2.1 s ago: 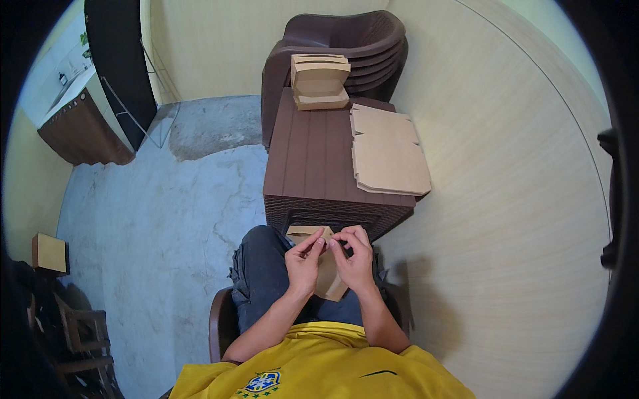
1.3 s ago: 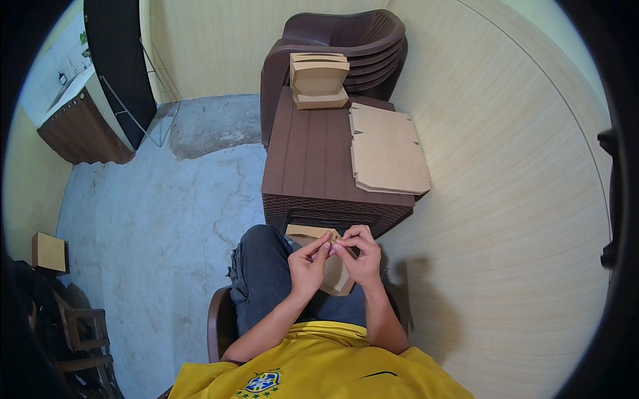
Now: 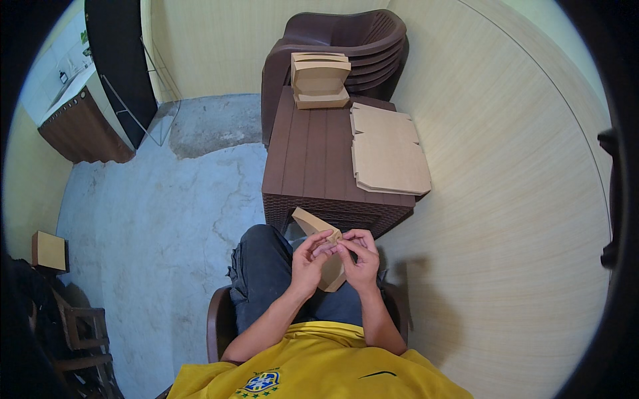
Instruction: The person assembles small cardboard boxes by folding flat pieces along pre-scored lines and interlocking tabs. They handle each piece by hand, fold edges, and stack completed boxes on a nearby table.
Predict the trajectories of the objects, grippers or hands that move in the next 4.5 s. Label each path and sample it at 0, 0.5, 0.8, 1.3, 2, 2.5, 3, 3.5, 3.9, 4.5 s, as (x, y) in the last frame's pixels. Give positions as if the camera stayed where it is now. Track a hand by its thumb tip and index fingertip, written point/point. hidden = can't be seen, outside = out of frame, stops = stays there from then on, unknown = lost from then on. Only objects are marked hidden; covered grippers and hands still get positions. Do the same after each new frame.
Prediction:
brown cardboard clamshell box: (326, 251) (311, 244) (312, 240) (312, 240) (312, 239) (316, 250) (316, 250) (318, 249) (312, 258) (309, 267)
left hand: (330, 251)/(329, 232) (339, 253)/(323, 229) (337, 246)/(320, 228) (335, 247)/(316, 230) (329, 244)/(307, 234) (328, 245)/(311, 238) (324, 241)/(325, 237) (336, 243)/(337, 241) (342, 246)/(343, 240) (346, 253)/(346, 246)
right hand: (338, 247)/(337, 240) (337, 245)/(337, 237) (337, 242)/(336, 235) (336, 244)/(337, 239) (337, 240)/(340, 235) (334, 242)/(335, 238) (335, 244)/(340, 237) (338, 247)/(346, 229) (349, 247)/(354, 232) (354, 250)/(361, 246)

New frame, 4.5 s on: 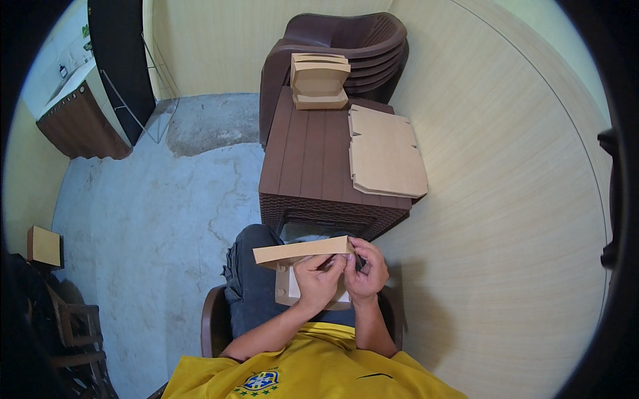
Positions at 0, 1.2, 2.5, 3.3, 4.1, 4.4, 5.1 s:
brown cardboard clamshell box: (305, 267) (306, 259) (301, 260) (302, 261) (320, 237) (299, 216) (312, 196)
left hand: (342, 254)/(342, 247) (340, 246)/(339, 240) (334, 244)/(334, 236) (335, 245)/(335, 235) (323, 236)/(321, 227) (331, 237)/(331, 232) (270, 215)/(280, 202)
right hand: (350, 251)/(357, 247) (346, 252)/(350, 243) (342, 241)/(347, 241) (344, 238)/(349, 235) (328, 244)/(337, 232) (327, 244)/(339, 235) (335, 251)/(358, 207)

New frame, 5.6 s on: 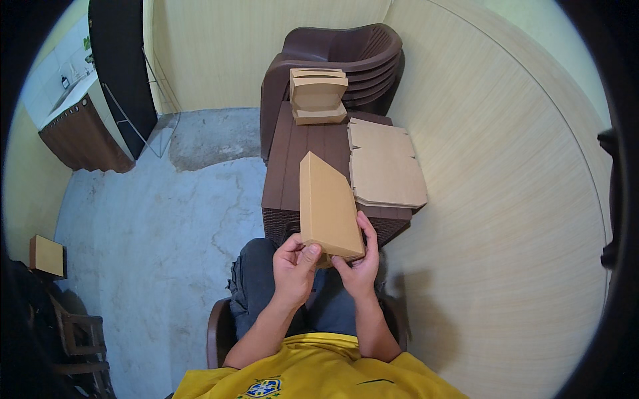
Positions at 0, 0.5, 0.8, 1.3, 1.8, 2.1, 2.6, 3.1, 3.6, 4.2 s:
brown cardboard clamshell box: (329, 207) (330, 207) (315, 219) (316, 225) (318, 239) (323, 248) (321, 240) (324, 233) (321, 232) (317, 233)
left hand: (311, 246)/(313, 239) (316, 239)/(319, 226) (336, 245)/(335, 239) (325, 259)/(328, 252) (273, 227)/(277, 212) (272, 234)/(276, 213) (271, 247)/(278, 219) (264, 234)/(273, 209) (284, 240)/(280, 212) (305, 256)/(298, 235)
right hand: (327, 255)/(357, 218) (332, 251)/(359, 219) (329, 253)/(347, 223) (356, 241)/(356, 221) (354, 239)/(352, 222) (365, 235)/(358, 222) (374, 239)/(364, 215) (367, 238)/(361, 217) (362, 237)/(357, 217) (348, 254)/(350, 223)

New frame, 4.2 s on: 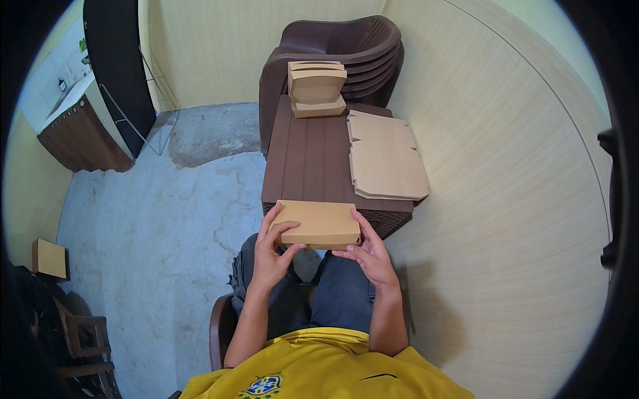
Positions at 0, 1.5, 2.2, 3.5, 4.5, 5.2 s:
brown cardboard clamshell box: (316, 223) (329, 235) (335, 232) (340, 229) (339, 234) (319, 218)
left hand: (305, 246)/(298, 225) (324, 234)/(323, 218) (323, 239)/(327, 218) (330, 242)/(331, 214) (349, 260)/(321, 205) (329, 234)/(304, 212)
right hand: (349, 244)/(350, 212) (330, 238)/(336, 226) (338, 234)/(336, 229) (341, 234)/(345, 226) (353, 236)/(355, 201) (325, 235)/(347, 204)

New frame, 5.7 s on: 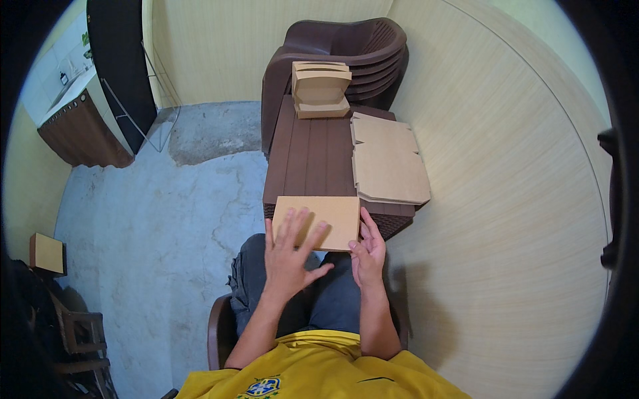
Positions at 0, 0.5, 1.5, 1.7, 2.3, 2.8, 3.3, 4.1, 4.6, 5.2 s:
brown cardboard clamshell box: (318, 222) (317, 205) (320, 105) (321, 105) (324, 92) (325, 89) (327, 90) (330, 100) stops
left hand: (324, 261)/(316, 221) (305, 238)/(270, 185) (301, 126)/(280, 109) (306, 130)/(281, 104) (311, 118)/(291, 96) (302, 104)/(290, 93) (308, 108)/(294, 90) (303, 114)/(297, 103) (307, 117)/(300, 105) (303, 112)/(298, 105)
right hand: (352, 242)/(364, 207) (347, 228)/(353, 190) (334, 125)/(343, 100) (338, 114)/(343, 102) (351, 90)/(353, 88) (346, 93)/(349, 87) (348, 104)/(349, 97) (351, 118)/(354, 107) (352, 112)/(353, 104) (352, 117)/(355, 109)

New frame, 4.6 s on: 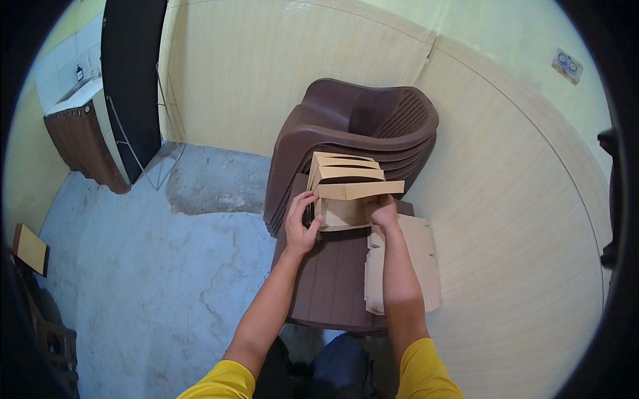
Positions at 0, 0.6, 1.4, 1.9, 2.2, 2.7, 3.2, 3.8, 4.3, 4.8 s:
left hand: (320, 214)/(314, 197) (316, 205)/(311, 193) (306, 203)/(298, 187) (303, 199)/(303, 184) (303, 200)/(303, 184) (295, 204)/(281, 183) (362, 298)/(356, 265) (366, 291)/(358, 266) (364, 300)/(366, 274) (366, 292)/(361, 275)
right hand: (367, 201)/(369, 191) (367, 208)/(372, 198) (364, 210)/(371, 194) (355, 214)/(363, 197) (361, 208)/(364, 203) (374, 238)/(388, 221) (362, 307)/(385, 277) (389, 301)/(390, 290) (379, 305)/(383, 299) (384, 301)/(387, 295)

